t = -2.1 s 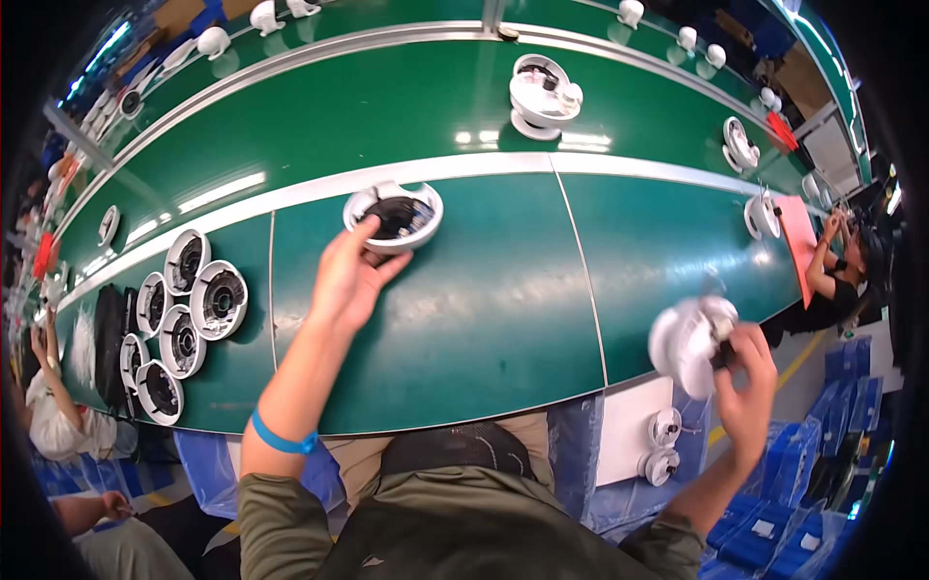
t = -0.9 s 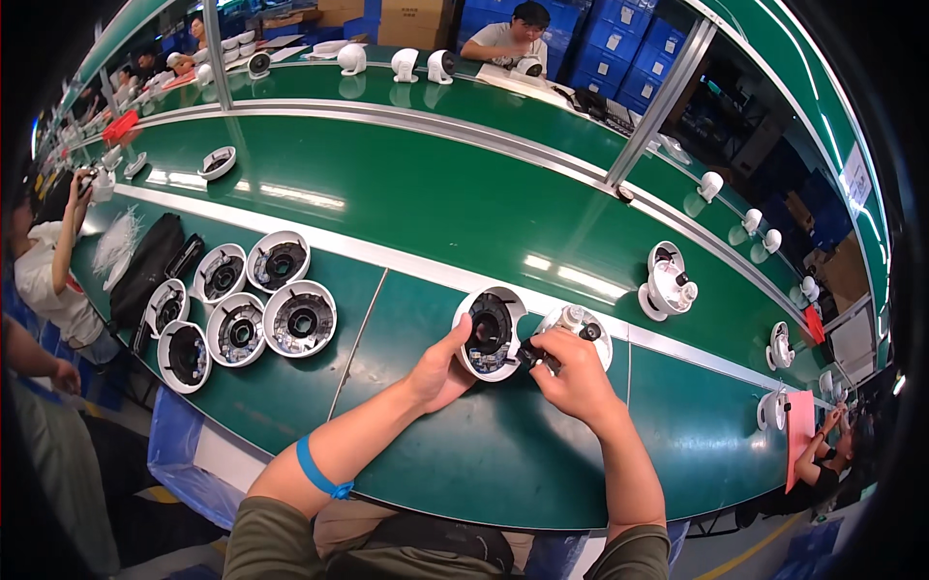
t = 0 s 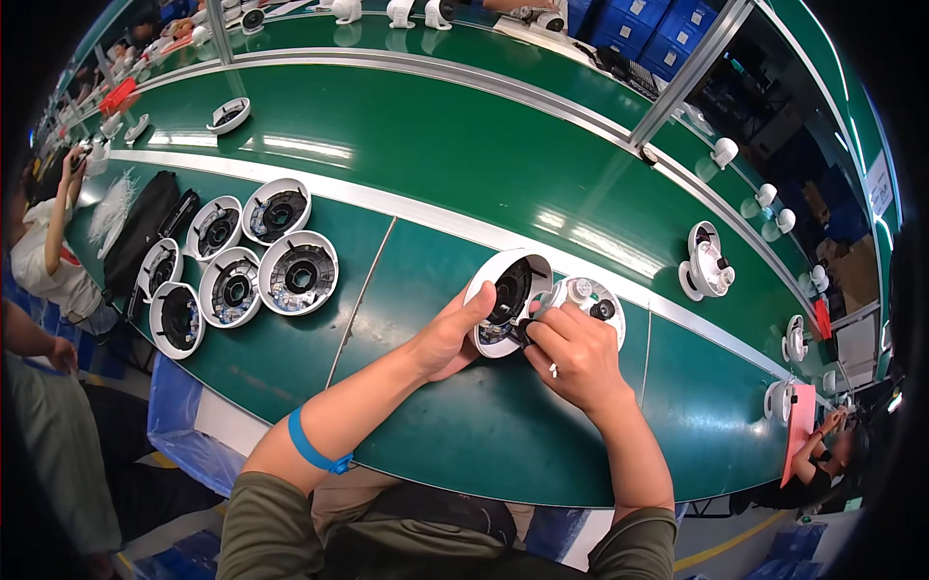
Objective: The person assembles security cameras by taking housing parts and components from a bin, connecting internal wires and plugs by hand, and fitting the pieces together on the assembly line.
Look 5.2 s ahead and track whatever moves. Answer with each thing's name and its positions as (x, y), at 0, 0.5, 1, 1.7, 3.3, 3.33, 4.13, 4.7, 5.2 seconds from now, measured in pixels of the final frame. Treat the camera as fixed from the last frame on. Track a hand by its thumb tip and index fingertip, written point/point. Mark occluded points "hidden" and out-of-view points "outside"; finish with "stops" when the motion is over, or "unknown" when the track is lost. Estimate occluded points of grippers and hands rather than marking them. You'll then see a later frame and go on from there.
white camera front cover with black insert: (508, 302) (525, 307) (528, 314) (505, 300) (541, 310) (542, 311) (582, 318) (591, 319) (523, 294)
white camera body with lens and wires: (586, 315) (589, 316) (594, 317) (577, 315) (591, 322) (592, 323) (625, 330) (633, 335) (690, 433)
left hand: (485, 279)/(523, 268) (527, 339)/(530, 261) (529, 335)/(541, 271) (485, 266)/(525, 275) (526, 301)/(536, 271) (528, 304)/(538, 272) (553, 311)/(563, 279) (554, 317)/(560, 274) (448, 243)/(498, 247)
right hand: (532, 345)/(534, 334) (536, 350)/(536, 343) (540, 342)/(543, 333) (540, 350)/(532, 338) (535, 354)/(531, 343) (535, 355)/(532, 343) (569, 355)/(565, 345) (565, 362)/(562, 350) (625, 368)/(599, 314)

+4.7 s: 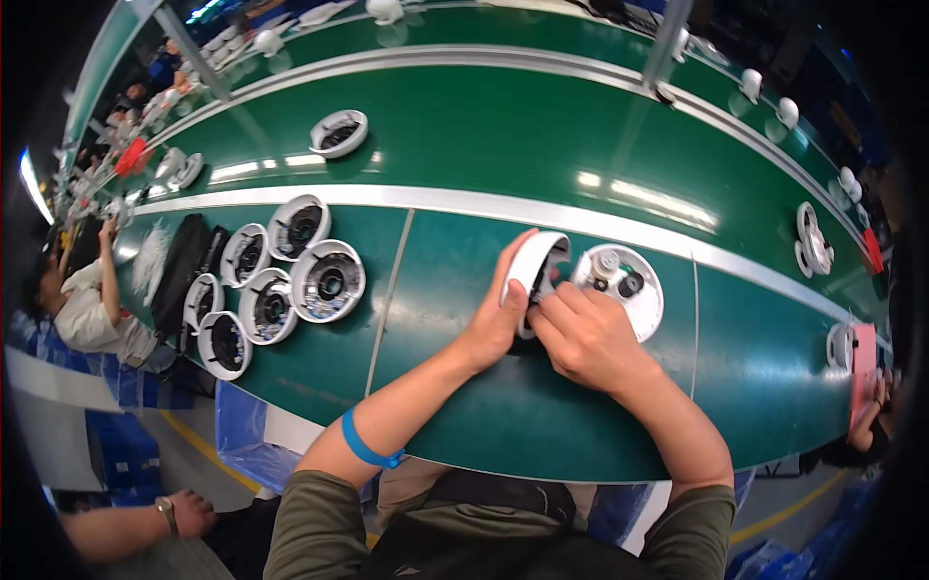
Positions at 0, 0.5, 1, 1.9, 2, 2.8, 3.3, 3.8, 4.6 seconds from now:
white camera front cover with black insert: (534, 280) (475, 233) (476, 145) (747, 162) stops
white camera body with lens and wires: (617, 291) (568, 275) (577, 153) (779, 208) stops
white camera front cover with black insert: (338, 133) (338, 133) (338, 133) (338, 133) (338, 133) (338, 133) (338, 133) (338, 133) (510, 155)
left hand: (509, 283)/(532, 229) (360, 227)/(430, 215) (282, 320)/(288, 253) (261, 423)/(245, 350) (261, 430)/(242, 360) (299, 427)/(279, 354) (322, 418)/(305, 341) (437, 378)/(421, 304) (596, 204)/(543, 188)
right hand: (550, 332)/(542, 318) (571, 344)/(525, 273) (510, 98)/(499, 87) unknown

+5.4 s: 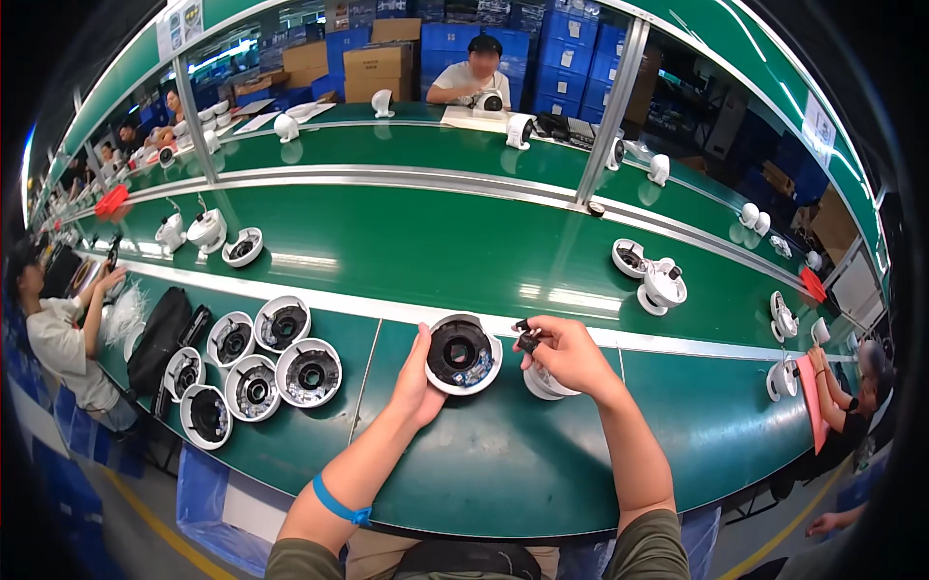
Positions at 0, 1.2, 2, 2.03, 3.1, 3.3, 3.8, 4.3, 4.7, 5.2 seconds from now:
white camera front cover with black insert: (462, 354) (455, 354) (460, 357) (460, 357) (452, 347) (451, 344) (450, 341) (448, 337) (445, 337) (457, 338)
white camera body with lens and wires: (552, 364) (486, 331) (489, 332) (489, 332) (490, 332) (492, 329) (486, 329) (487, 326) (483, 331) (495, 329)
left hand: (419, 324)/(455, 322) (414, 322)/(437, 309) (430, 343)/(450, 312) (430, 343)/(450, 312) (421, 319)/(456, 314) (422, 318)/(448, 310) (429, 327)/(443, 305) (431, 326)/(440, 299) (426, 316)/(445, 306) (442, 323)/(455, 308)
right hand: (530, 344)/(516, 334) (460, 365)/(459, 357) (466, 357)/(465, 353) (466, 357)/(466, 353) (471, 334)/(459, 328) (469, 348)/(461, 342) (458, 362)/(456, 354) (464, 357)/(459, 346) (481, 330)/(468, 328) (466, 358)/(465, 348)

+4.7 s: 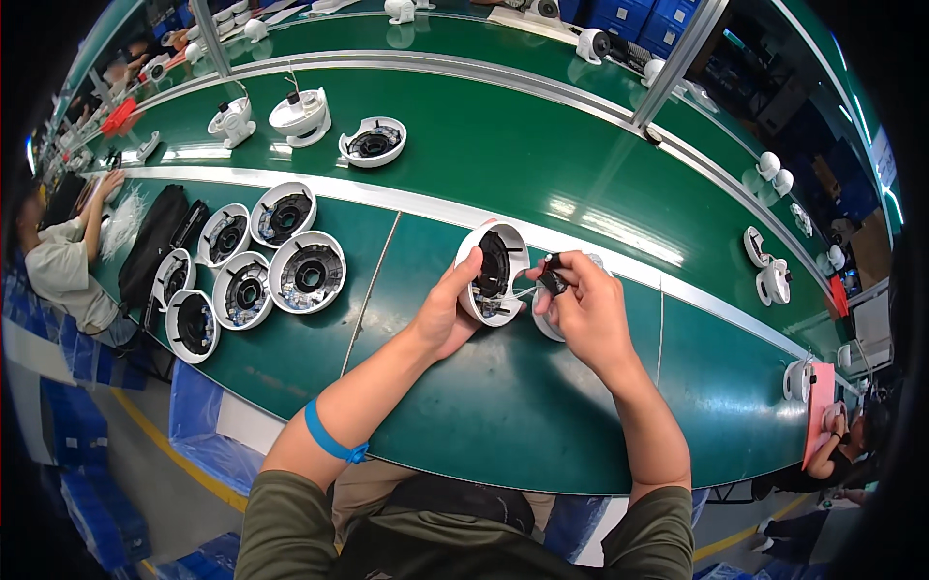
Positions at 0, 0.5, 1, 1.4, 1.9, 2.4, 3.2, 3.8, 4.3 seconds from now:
white camera front cover with black insert: (493, 273) (506, 283) (513, 287) (513, 291) (514, 292) (541, 182) (631, 180) stops
white camera body with lens and wires: (572, 297) (583, 297) (586, 302) (583, 304) (591, 308) (562, 242) (632, 214) stops
white camera front cover with black insert: (373, 142) (373, 142) (373, 142) (373, 142) (373, 142) (373, 142) (262, 231) (290, 276) (429, 273)
white camera body with lens and wires: (300, 117) (300, 117) (300, 117) (300, 117) (300, 117) (300, 117) (243, 85) (360, 231) (582, 309)
left hand: (474, 246)/(503, 228) (503, 269)/(521, 234) (522, 281)/(534, 238) (532, 292)/(536, 243) (534, 277)/(546, 255) (451, 156)/(455, 164) (308, 212)/(309, 177) (319, 221)/(352, 225) (400, 226)/(452, 230)
right hand: (560, 284)/(539, 276) (527, 326)/(530, 311) (530, 333)/(540, 327) (535, 332)/(540, 329) (567, 327)/(568, 318) (591, 224)/(584, 213) (275, 80)/(300, 60) (482, 230)/(456, 199) (561, 304)/(526, 275)

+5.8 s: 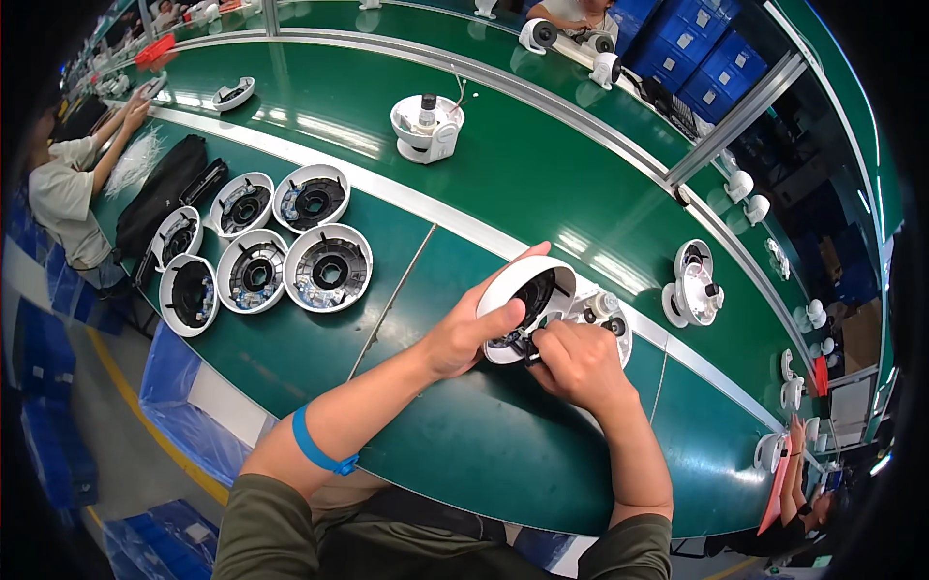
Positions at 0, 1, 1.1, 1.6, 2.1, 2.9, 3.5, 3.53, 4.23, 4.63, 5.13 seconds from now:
white camera front cover with black insert: (524, 307) (536, 312) (539, 315) (532, 319) (539, 330) (545, 340) (549, 333) (551, 333) (586, 355) (597, 356) (591, 343)
white camera body with lens and wires: (595, 331) (592, 331) (593, 333) (601, 338) (599, 347) (605, 354) (616, 349) (617, 349) (630, 369) (640, 374) (648, 398)
left hand: (522, 304)/(544, 248) (547, 358)/(556, 275) (547, 356)/(559, 282) (544, 315)/(553, 276) (558, 346)/(565, 289) (566, 369)/(571, 299) (571, 323)/(574, 291) (575, 325)/(577, 292) (624, 380)/(614, 319) (635, 387)/(622, 320) (613, 338)/(618, 319)
right hand: (534, 359)/(544, 344) (546, 348)/(545, 344) (551, 351)/(551, 347) (560, 367)/(556, 351) (544, 387)/(551, 372) (556, 388)/(559, 380) (584, 364)/(591, 351) (583, 368)/(591, 355) (590, 404)/(603, 397) (608, 405)/(612, 402) (681, 419)/(684, 402)

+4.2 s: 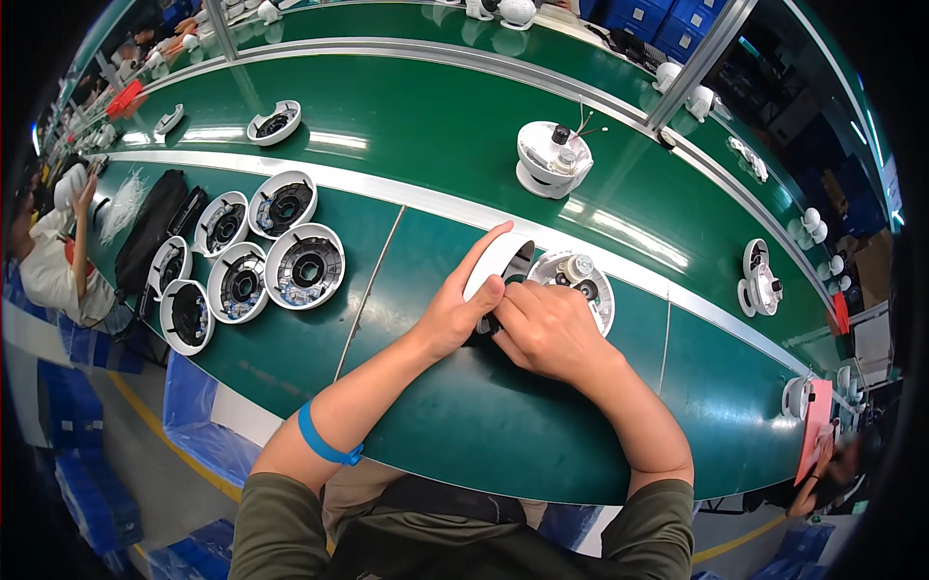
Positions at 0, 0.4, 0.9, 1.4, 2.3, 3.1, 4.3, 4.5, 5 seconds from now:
white camera front cover with black insert: (498, 275) (513, 274) (521, 269) (571, 130) (708, 238) stops
white camera body with lens and wires: (572, 291) (587, 295) (611, 329) (601, 184) (712, 275) stops
white camera front cover with black insert: (274, 123) (274, 123) (274, 123) (274, 123) (389, 101) (745, 500) (650, 425) (661, 433) (665, 430)
white camera body with lens and wires: (553, 159) (553, 159) (553, 159) (553, 159) (744, 343) (745, 419) (648, 366) (655, 371) (664, 380)
left hand: (501, 280)/(509, 224) (516, 286)/(517, 223) (491, 238)/(517, 225) (555, 273)/(545, 263) (401, 99)/(358, 115) (593, 346)/(594, 323) (611, 417)/(597, 305) (617, 433)/(606, 313) (552, 351)/(574, 285)
right hand: (501, 328)/(510, 315) (518, 324)/(521, 320) (618, 332)/(616, 308) (607, 164)/(596, 142) (743, 347)/(731, 325) (696, 403)/(688, 393) (585, 393)/(588, 385) (594, 396)/(591, 387) (614, 398)/(615, 386)

